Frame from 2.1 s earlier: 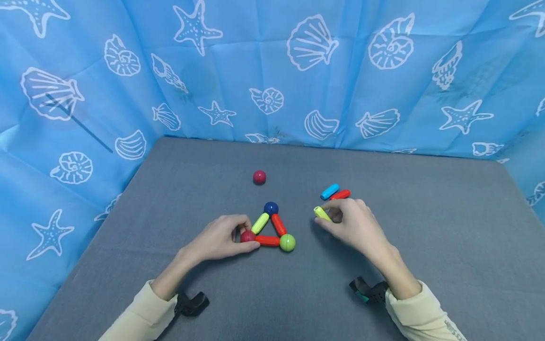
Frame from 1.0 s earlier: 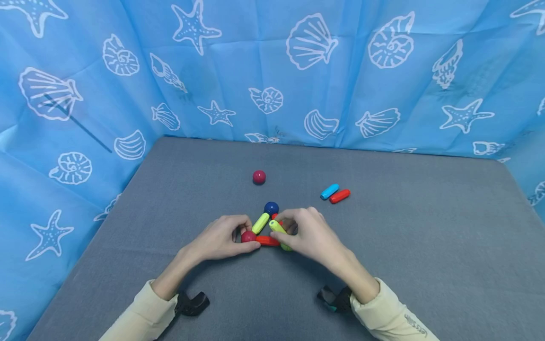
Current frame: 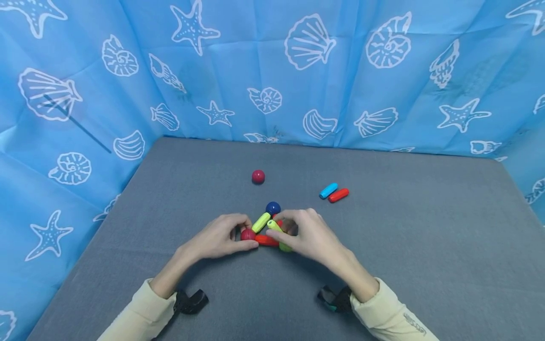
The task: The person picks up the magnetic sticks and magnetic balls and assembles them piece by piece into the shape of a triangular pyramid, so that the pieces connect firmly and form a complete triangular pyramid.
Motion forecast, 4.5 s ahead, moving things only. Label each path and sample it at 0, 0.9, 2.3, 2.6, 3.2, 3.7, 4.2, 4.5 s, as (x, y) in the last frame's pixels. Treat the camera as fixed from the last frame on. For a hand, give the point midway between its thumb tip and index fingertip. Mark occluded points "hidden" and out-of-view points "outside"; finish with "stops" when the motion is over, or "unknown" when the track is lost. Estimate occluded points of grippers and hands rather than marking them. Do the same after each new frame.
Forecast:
yellow-green magnetic stick: (275, 227) (260, 229) (265, 222) (264, 222) (265, 222) (265, 222) (258, 217) (258, 213)
red magnetic stick: (339, 195) (333, 198) (300, 214) (291, 219) (284, 220) (281, 218) (270, 231) (265, 228)
left hand: (260, 240) (253, 221) (267, 229) (267, 229) (267, 229) (267, 229) (256, 219) (249, 218)
right hand: (276, 228) (336, 200) (304, 218) (294, 222) (286, 223) (287, 218) (326, 196) (332, 198)

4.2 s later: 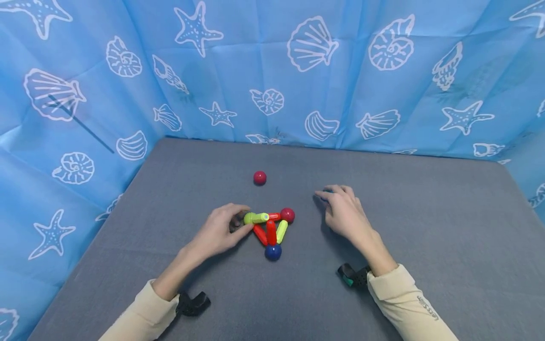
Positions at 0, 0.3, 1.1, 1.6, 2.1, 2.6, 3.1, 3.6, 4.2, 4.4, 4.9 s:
triangle of magnetic sticks and balls: (271, 229) (268, 227) (271, 228) (270, 233) (269, 230) (268, 231) (269, 232) (269, 231) (261, 232) (257, 233) (256, 233)
red magnetic stick: (272, 232) (267, 229) (267, 230) (261, 235) (259, 230) (260, 229) (261, 228) (261, 227) (251, 229) (246, 230) (245, 230)
light blue magnetic stick: (329, 198) (329, 202) (336, 202) (318, 203) (288, 217) (280, 221) (275, 222) (274, 222) (268, 229) (263, 230) (264, 231)
left hand: (258, 220) (251, 218) (268, 225) (266, 230) (265, 229) (265, 234) (266, 234) (266, 234) (251, 243) (247, 243) (246, 242)
right hand: (328, 197) (334, 200) (338, 203) (323, 205) (292, 220) (284, 225) (278, 225) (277, 224) (273, 217) (274, 200) (264, 180)

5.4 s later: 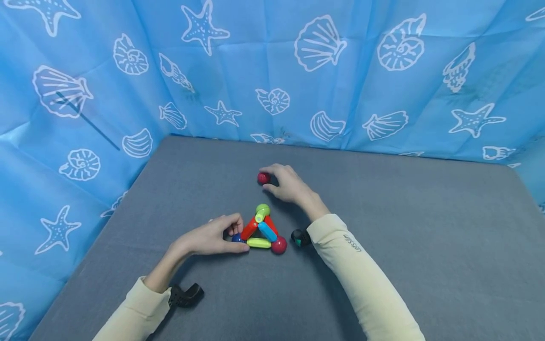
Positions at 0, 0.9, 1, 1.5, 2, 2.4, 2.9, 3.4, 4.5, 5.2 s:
triangle of magnetic sticks and balls: (260, 233) (260, 233) (263, 232) (276, 231) (283, 234) (284, 235) (283, 236) (283, 235) (293, 218) (295, 215)
yellow-green magnetic stick: (260, 216) (260, 216) (262, 215) (276, 214) (280, 216) hidden hidden hidden hidden hidden
red magnetic stick: (250, 229) (249, 229) (251, 228) (265, 228) (274, 229) (274, 229) (272, 228) (274, 228) (284, 211) (285, 210)
light blue magnetic stick: (267, 231) (267, 232) (270, 231) (284, 229) (292, 230) (293, 228) (295, 226) (293, 228) (301, 209) (304, 210)
red magnetic ball: (263, 178) (273, 188) (275, 188) (288, 190) (289, 204) (287, 212) (284, 218) (283, 217) (295, 200) (295, 196)
left hand: (249, 241) (250, 241) (252, 241) (265, 242) (275, 238) (279, 235) (280, 233) (280, 233) (290, 215) (282, 207)
right hand: (267, 179) (274, 188) (276, 188) (286, 191) (288, 206) (287, 214) (283, 219) (287, 220) (297, 201) (312, 202)

